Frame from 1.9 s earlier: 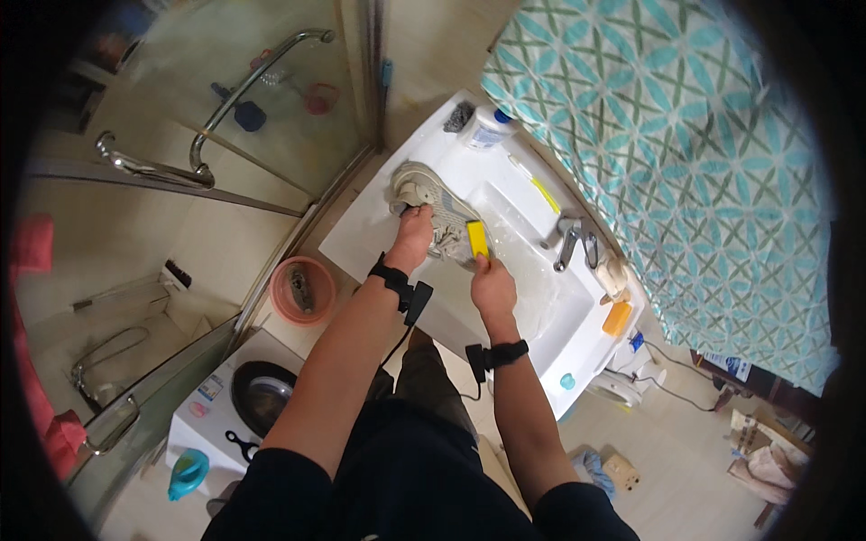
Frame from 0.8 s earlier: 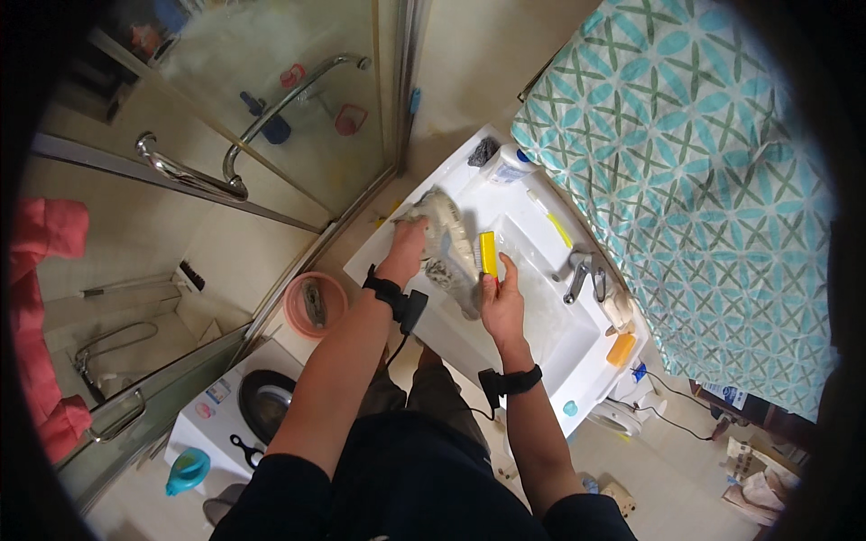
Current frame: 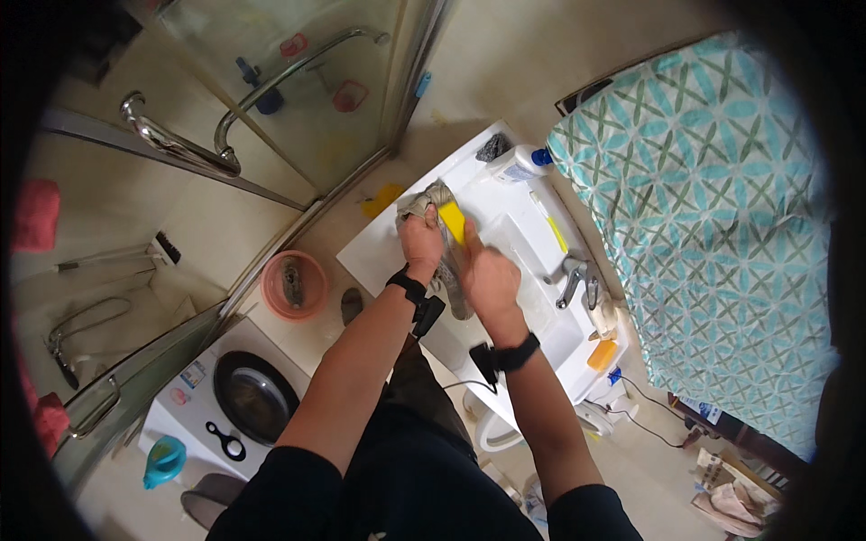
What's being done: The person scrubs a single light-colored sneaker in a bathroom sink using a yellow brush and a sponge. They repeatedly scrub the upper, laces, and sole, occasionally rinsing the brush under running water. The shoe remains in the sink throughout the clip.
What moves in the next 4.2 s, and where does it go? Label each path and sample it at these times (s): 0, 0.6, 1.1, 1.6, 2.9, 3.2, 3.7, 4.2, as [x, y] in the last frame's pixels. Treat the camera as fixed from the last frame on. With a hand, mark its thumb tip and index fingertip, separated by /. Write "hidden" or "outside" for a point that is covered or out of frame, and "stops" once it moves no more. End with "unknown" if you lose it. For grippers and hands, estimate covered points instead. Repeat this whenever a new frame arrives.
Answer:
light gray sneaker: [447, 249] [448, 248] [443, 242] [442, 236] [455, 255] [459, 238] [465, 247] [487, 248]
yellow scrub brush with red handle: [456, 227] [451, 218] [446, 199] [448, 190] [504, 291] [471, 273] [481, 261] [501, 281]
left hand: [433, 204]/[432, 206] [437, 208]/[434, 209] [438, 202]/[436, 207] [440, 200]/[436, 200] [442, 208]/[441, 207] [447, 209]/[445, 212] [459, 212]/[454, 214] [495, 224]/[494, 220]
right hand: [462, 240]/[469, 215] [456, 236]/[465, 209] [452, 230]/[464, 204] [457, 223]/[467, 199] [504, 307]/[508, 295] [477, 290]/[487, 266] [481, 277]/[491, 254] [498, 299]/[514, 276]

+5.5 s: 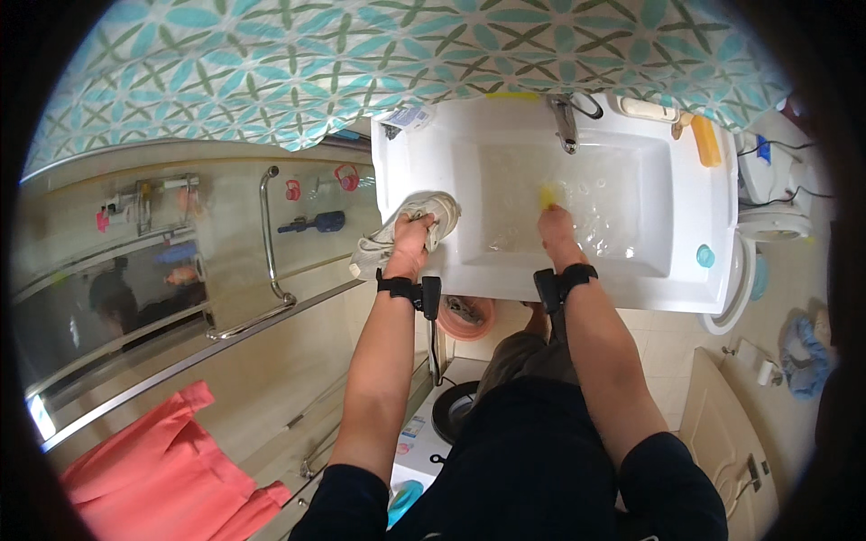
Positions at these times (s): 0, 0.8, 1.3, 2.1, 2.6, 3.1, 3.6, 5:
yellow scrub brush with red handle: [548, 199] [445, 194] [451, 196] [459, 208] [455, 214] [447, 196] [661, 211] [702, 216]
right hand: [540, 215]/[541, 211] [465, 220]/[459, 202] [465, 220]/[460, 204] [465, 226]/[462, 206] [456, 230]/[457, 207] [460, 221]/[457, 203] [659, 222]/[664, 222] [708, 150]/[725, 138]

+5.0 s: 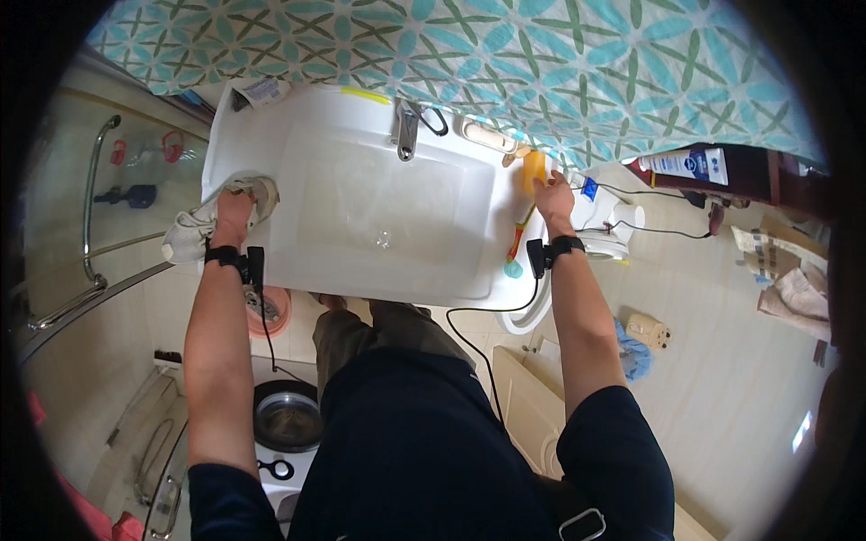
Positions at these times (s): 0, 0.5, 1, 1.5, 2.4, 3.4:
orange soap bar: [534, 172] [531, 166] [479, 193] [402, 207] [231, 180] [254, 201]
left hand: [248, 195]/[251, 188] [248, 197]/[250, 190] [253, 190]/[257, 186] [255, 184]/[257, 182] [222, 173]/[266, 182] [211, 174]/[268, 180]
right hand: [534, 180]/[554, 174] [525, 173]/[540, 175] [475, 197]/[474, 188] [416, 213]/[413, 196] [259, 196]/[263, 164] [272, 201]/[278, 168]

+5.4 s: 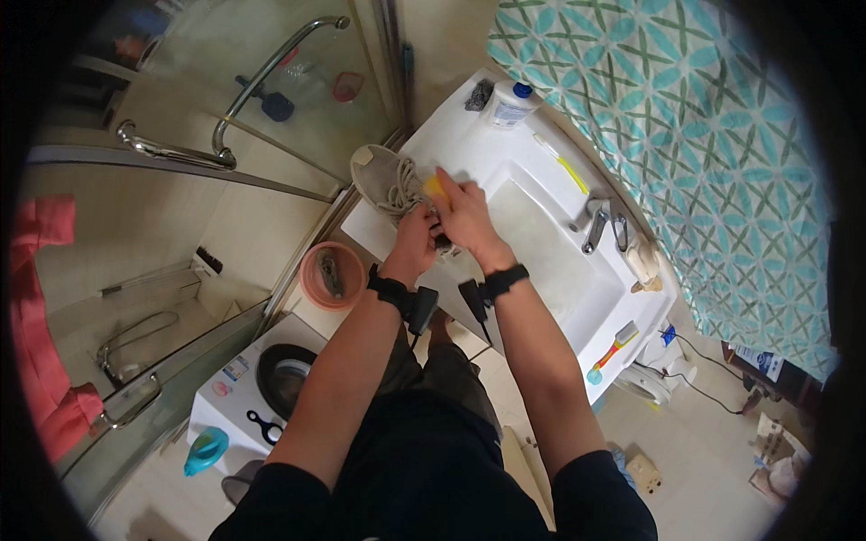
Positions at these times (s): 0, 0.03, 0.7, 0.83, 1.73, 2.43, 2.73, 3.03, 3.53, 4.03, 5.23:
light gray sneaker: [402, 195] [401, 196] [409, 196] [404, 195] [469, 196] [459, 196] [458, 197] [452, 199] [456, 198] [464, 197] [427, 207]
orange soap bar: [434, 188] [427, 186] [464, 222] [426, 196] [475, 233] [477, 189] [486, 179] [473, 189] [488, 179] [489, 214] [433, 192]
left hand: [427, 200]/[435, 209] [424, 200]/[432, 211] [426, 209]/[429, 226] [424, 207]/[433, 220] [450, 203]/[448, 220] [435, 190]/[455, 195] [427, 191]/[452, 198] [424, 189]/[454, 191] [421, 187]/[449, 196] [431, 192]/[452, 195] [446, 214]/[454, 213]
right hand: [445, 211]/[450, 184] [440, 209]/[443, 181] [446, 219]/[444, 187] [430, 211]/[427, 176] [472, 242]/[481, 220] [475, 198]/[483, 170] [481, 194]/[485, 165] [465, 202]/[461, 174] [480, 195]/[485, 168] [481, 209]/[502, 195] [444, 202]/[443, 172]

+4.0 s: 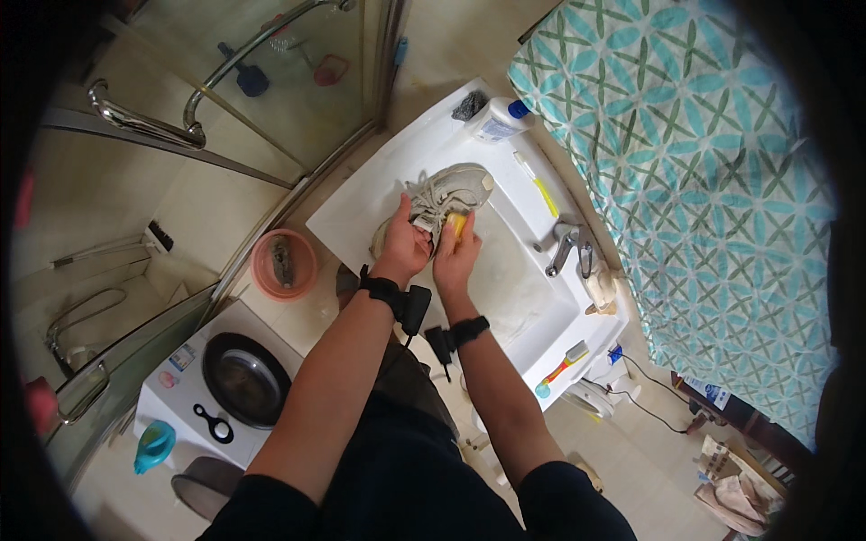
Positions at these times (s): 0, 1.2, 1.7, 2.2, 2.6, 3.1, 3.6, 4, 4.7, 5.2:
light gray sneaker: [436, 206] [396, 211] [409, 212] [401, 209] [410, 212] [422, 210] [438, 201] [441, 200] [412, 213] [411, 214]
orange soap bar: [457, 225] [406, 198] [439, 180] [410, 207] [446, 195] [473, 221] [352, 217] [371, 212] [457, 192] [471, 211]
left hand: [403, 196]/[423, 202] [415, 221]/[424, 220] [380, 189]/[417, 189] [365, 197]/[410, 195] [366, 188]/[419, 189] [411, 198]/[414, 200] [415, 215]/[405, 200] [417, 219]/[413, 203] [413, 229]/[405, 207] [395, 210]/[389, 200]
right hand: [450, 219]/[473, 208] [415, 209]/[419, 179] [418, 200]/[428, 174] [408, 218]/[412, 189] [436, 211]/[448, 181] [464, 232]/[485, 206] [369, 222]/[356, 199] [381, 223]/[366, 198] [442, 206]/[450, 178] [457, 220]/[476, 199]

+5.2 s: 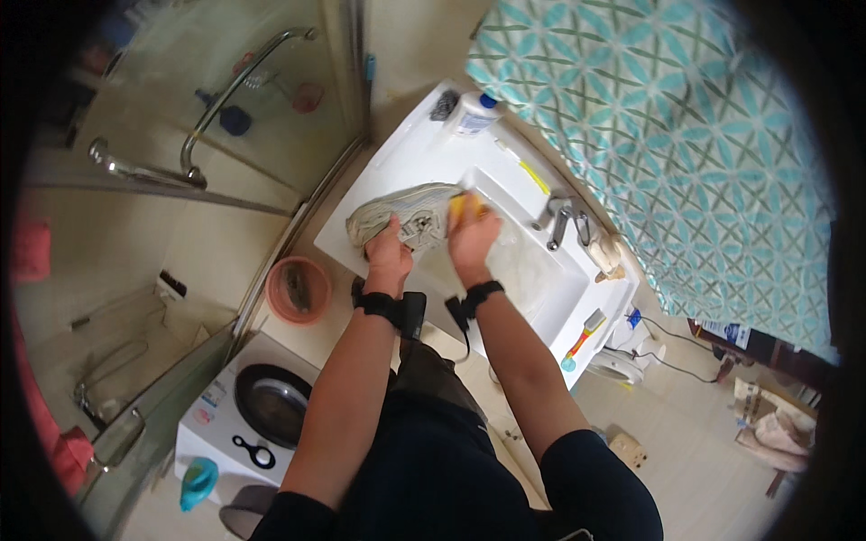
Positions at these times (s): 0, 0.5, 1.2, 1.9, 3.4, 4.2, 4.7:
light gray sneaker: [410, 218] [411, 211] [411, 205] [393, 204] [417, 219] stops
orange soap bar: [465, 204] [442, 231] [569, 322] [606, 285] [622, 291] stops
left hand: [394, 216]/[387, 209] [382, 206]/[391, 205] [389, 228]/[383, 207] [357, 197]/[366, 195] [382, 207]/[387, 203] [390, 204]/[390, 203] [393, 207]/[390, 205]
right hand: [454, 215]/[468, 191] [437, 238]/[447, 217] [570, 320]/[565, 311] [615, 285]/[616, 283] [515, 278]/[520, 275] [533, 287]/[533, 284] [531, 291]/[529, 288]

